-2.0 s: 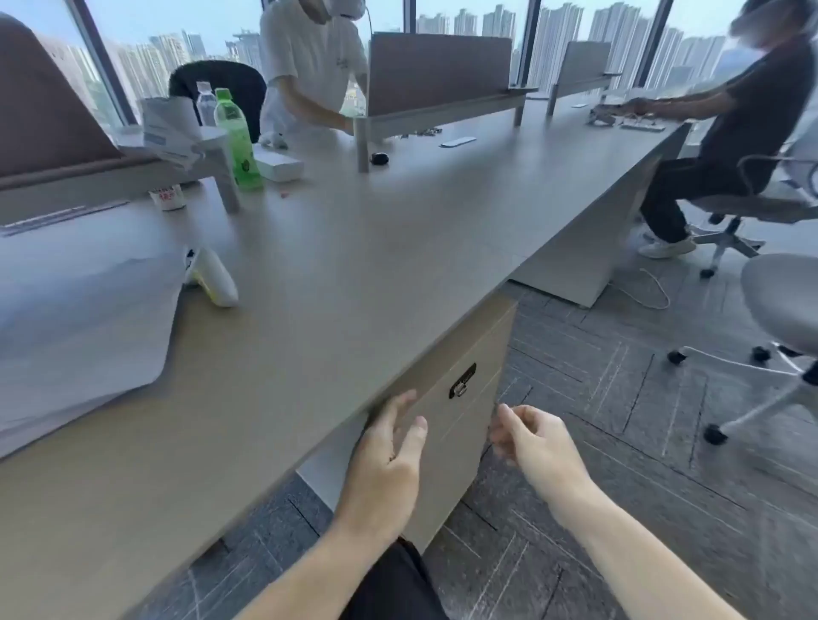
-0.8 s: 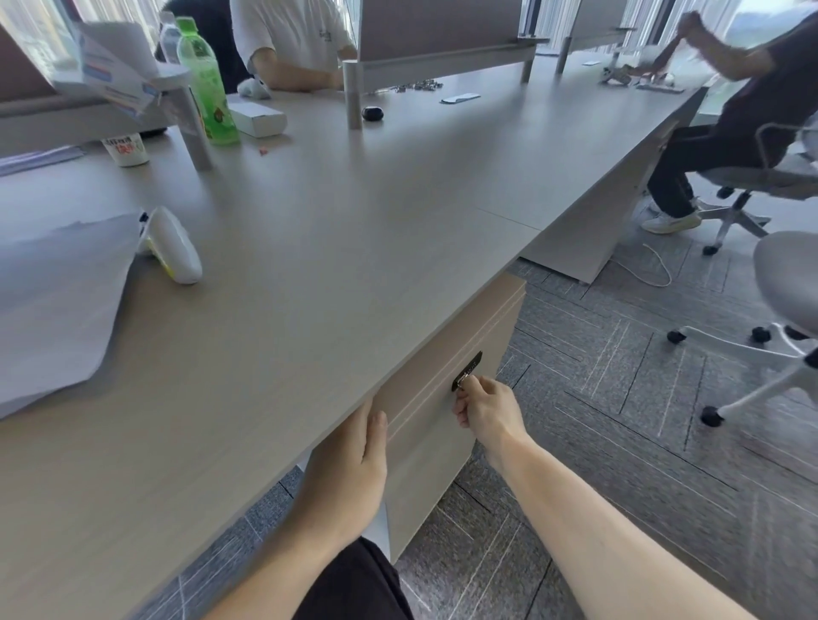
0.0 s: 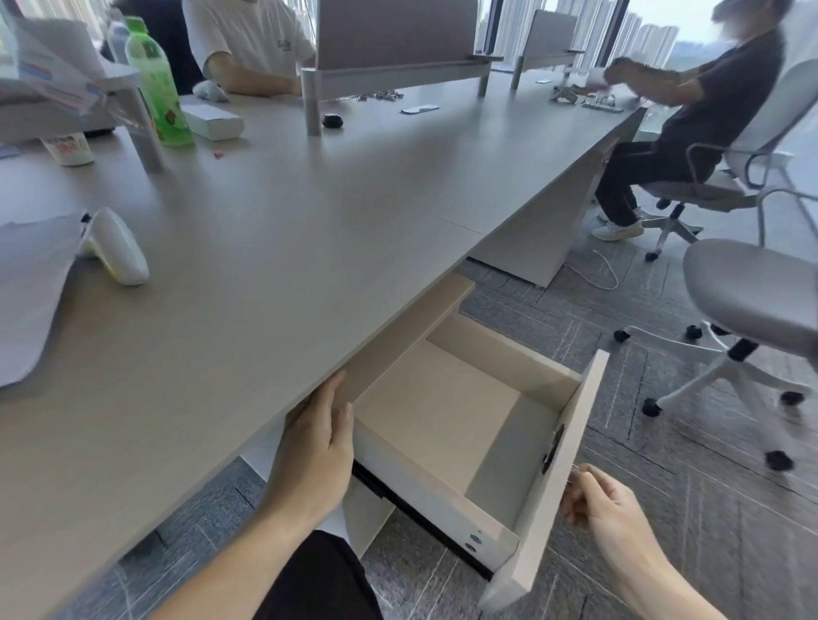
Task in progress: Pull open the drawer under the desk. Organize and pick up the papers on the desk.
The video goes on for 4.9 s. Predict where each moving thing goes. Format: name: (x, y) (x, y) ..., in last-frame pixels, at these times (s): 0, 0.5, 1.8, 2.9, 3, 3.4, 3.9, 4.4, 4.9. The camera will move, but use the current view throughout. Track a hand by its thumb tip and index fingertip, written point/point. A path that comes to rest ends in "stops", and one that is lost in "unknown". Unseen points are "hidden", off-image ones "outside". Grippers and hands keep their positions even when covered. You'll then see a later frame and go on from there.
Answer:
light wooden drawer: (479, 447) (478, 446) (426, 379) stops
stack of white papers: (28, 291) (28, 291) (28, 291) outside outside outside outside outside outside
left hand: (345, 401)/(345, 363) (353, 403)/(348, 366) outside unknown
right hand: (573, 475)/(569, 497) (595, 488)/(581, 503) (193, 299)/(195, 295) outside/(21, 330) outside/(22, 334) outside outside outside unknown

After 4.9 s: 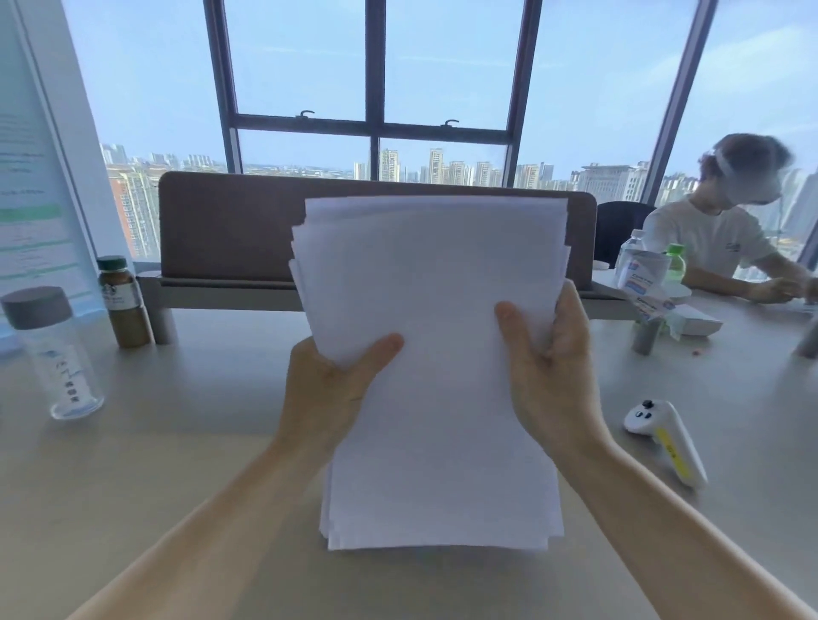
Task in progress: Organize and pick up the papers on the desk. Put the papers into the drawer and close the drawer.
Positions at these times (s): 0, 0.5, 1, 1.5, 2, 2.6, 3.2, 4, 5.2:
stack of white papers: (437, 371) (438, 344) (464, 345) (456, 358) (700, 393) hidden hidden outside hidden
left hand: (400, 339)/(387, 333) (401, 333)/(381, 316) (420, 340)/(416, 331) (420, 392)/(413, 377) (556, 368)/(574, 397) outside unknown
right hand: (506, 302)/(515, 297) (507, 310)/(510, 311) (538, 329)/(536, 331) (518, 396)/(517, 388) (744, 433)/(745, 431) unknown

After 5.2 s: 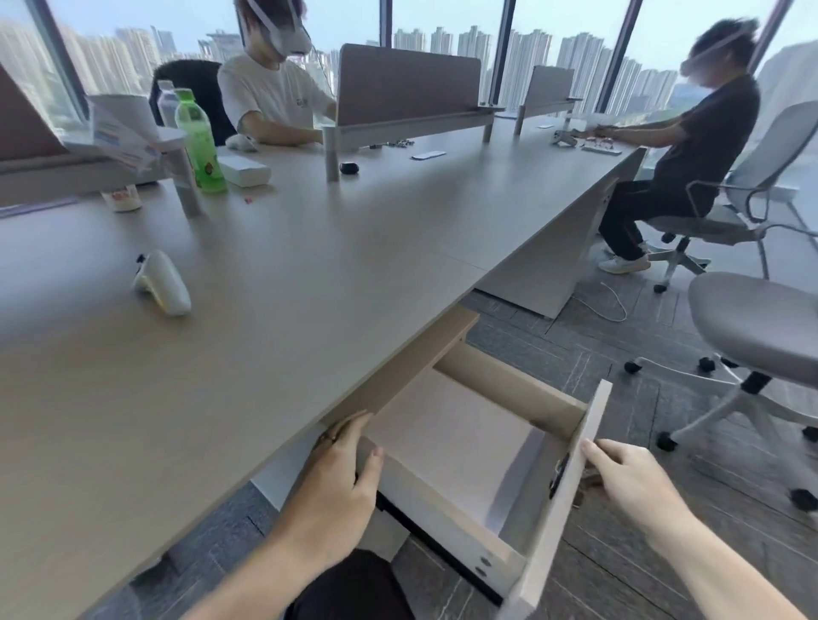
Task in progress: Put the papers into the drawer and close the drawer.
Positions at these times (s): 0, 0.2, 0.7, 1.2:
light wooden drawer: (492, 467) (467, 447) (421, 400) (403, 385)
left hand: (379, 442)/(372, 401) (377, 436)/(370, 395) (376, 436)/(372, 396) (394, 431)/(384, 382)
right hand: (584, 443)/(575, 473) (532, 417)/(524, 442) (461, 386)/(445, 386) (450, 367)/(435, 367)

